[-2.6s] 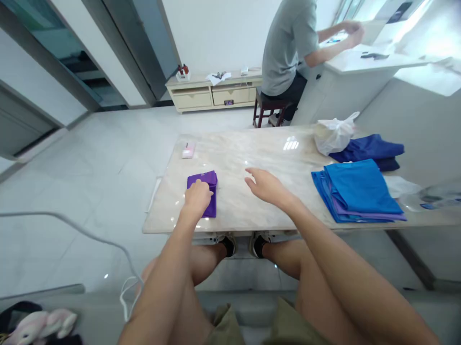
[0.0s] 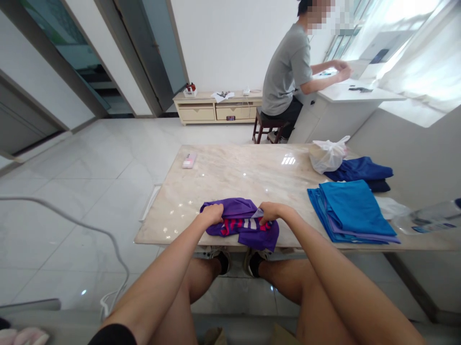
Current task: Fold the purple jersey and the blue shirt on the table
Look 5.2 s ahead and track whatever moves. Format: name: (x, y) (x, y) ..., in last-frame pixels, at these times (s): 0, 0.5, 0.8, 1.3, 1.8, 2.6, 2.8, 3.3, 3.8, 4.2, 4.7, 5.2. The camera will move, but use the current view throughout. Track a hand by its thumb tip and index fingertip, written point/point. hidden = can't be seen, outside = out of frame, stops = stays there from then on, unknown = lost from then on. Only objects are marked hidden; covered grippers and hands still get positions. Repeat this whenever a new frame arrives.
purple jersey: (240, 222) (246, 225) (255, 175) (242, 174) (240, 190) (228, 199) (227, 202) (232, 218) (223, 205) (228, 226) (223, 207) (243, 193)
left hand: (222, 223)/(222, 212) (212, 227)/(213, 223) (202, 175)/(205, 166) (194, 185)/(202, 180) (220, 214)/(219, 191) (204, 159)/(207, 164) (176, 170)/(180, 171) (179, 165)/(180, 169) (176, 178)/(161, 167) (249, 207)/(251, 186) (226, 171)/(223, 167) (185, 162)/(185, 163)
right hand: (261, 227)/(259, 218) (285, 225)/(281, 224) (298, 172)/(292, 162) (286, 177)/(282, 176) (257, 193)/(251, 194) (263, 198)/(260, 201) (283, 184)/(274, 177) (274, 210)/(276, 210) (286, 170)/(285, 175) (246, 194)/(239, 193) (242, 218)/(242, 212) (313, 160)/(307, 164)

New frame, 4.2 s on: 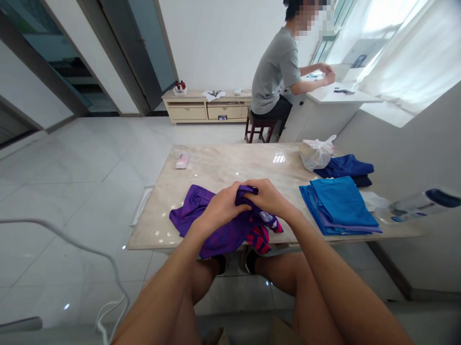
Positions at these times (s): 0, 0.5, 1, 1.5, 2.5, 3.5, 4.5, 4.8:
purple jersey: (227, 227) (221, 208) (240, 193) (245, 206) (241, 232) (237, 215) (240, 222) (240, 221)
left hand: (247, 206)/(248, 186) (225, 172)/(221, 168) (181, 164)/(181, 165) (207, 173)/(206, 175) (225, 205)/(237, 202) (173, 181)/(169, 176) (187, 201)/(180, 196) (211, 217)/(208, 193)
right hand: (244, 194)/(237, 193) (240, 218)/(240, 212) (307, 160)/(300, 163) (276, 182)/(277, 188) (254, 209)/(260, 212) (278, 177)/(283, 185) (282, 196)/(283, 192) (267, 208)/(268, 202)

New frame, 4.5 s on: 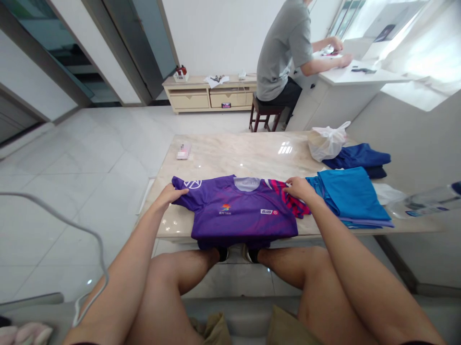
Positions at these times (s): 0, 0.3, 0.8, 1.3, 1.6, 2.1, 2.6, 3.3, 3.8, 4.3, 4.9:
purple jersey: (241, 212) (242, 211) (244, 214) (238, 209) (237, 200) (239, 199) (236, 199) (235, 198) (235, 197) (237, 205) (232, 206)
left hand: (188, 191)/(181, 186) (212, 207)/(209, 183) (226, 222)/(222, 214) (220, 198)/(214, 187) (220, 175)/(216, 166) (219, 165)/(214, 157) (216, 202)/(211, 190) (214, 205)/(212, 192) (214, 207)/(212, 194) (207, 206)/(206, 197) (188, 205)/(183, 196)
right hand: (286, 187)/(287, 183) (269, 198)/(271, 193) (274, 214)/(274, 212) (260, 196)/(264, 184) (253, 174)/(257, 165) (252, 163)/(256, 155) (257, 205)/(260, 192) (258, 207)/(260, 193) (259, 205)/(260, 192) (273, 204)/(270, 199) unknown

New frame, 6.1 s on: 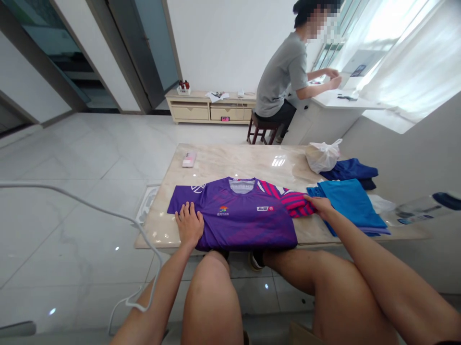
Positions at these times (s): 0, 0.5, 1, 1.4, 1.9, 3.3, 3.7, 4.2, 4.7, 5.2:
purple jersey: (243, 215) (242, 214) (242, 214) (243, 214) (243, 213) (238, 213) (237, 213) (236, 215) (242, 216) (253, 214)
left hand: (197, 212)/(193, 203) (197, 212)/(193, 203) (198, 212)/(193, 203) (198, 212)/(193, 203) (199, 212)/(193, 203) (198, 212)/(193, 202) (200, 212)/(191, 204) (182, 204)/(175, 200) (193, 201)/(189, 195) (237, 210)/(239, 200)
right hand: (303, 192)/(308, 193) (317, 198)/(318, 204) (302, 203)/(302, 196) (302, 201)/(306, 201) unknown

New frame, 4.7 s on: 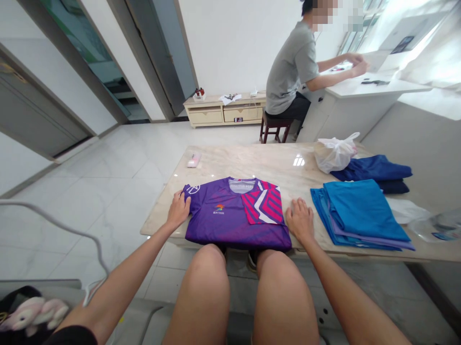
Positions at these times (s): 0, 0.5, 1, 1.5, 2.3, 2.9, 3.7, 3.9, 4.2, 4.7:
purple jersey: (236, 215) (240, 213) (239, 214) (240, 215) (238, 217) (244, 196) (242, 187) stops
left hand: (189, 197)/(188, 193) (225, 208)/(229, 198) (217, 197)/(220, 192) (219, 188)/(219, 178) (219, 199)/(215, 197) (212, 151)/(210, 149) (205, 195)/(211, 195) (207, 196)/(211, 196) (218, 188)/(223, 188) (228, 210)/(229, 208)
right hand: (290, 208)/(292, 200) (290, 209)/(293, 200) (293, 203)/(292, 197) (271, 194)/(271, 183) (268, 196)/(270, 194) (269, 145)/(274, 146) (284, 197)/(277, 195) (279, 202)/(278, 200) (270, 188)/(271, 190) unknown

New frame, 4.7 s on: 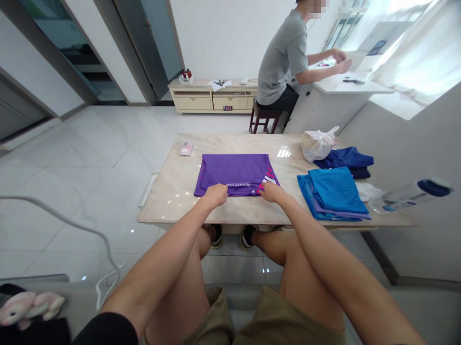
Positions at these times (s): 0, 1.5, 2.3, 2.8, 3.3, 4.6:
purple jersey: (236, 174) (235, 190) (241, 195) (240, 200) (236, 200) (233, 200)
left hand: (226, 195)/(226, 194) (283, 213)/(270, 201) (283, 204)/(279, 207) (274, 205)/(272, 207) (251, 202)/(248, 200) (226, 210)/(223, 207)

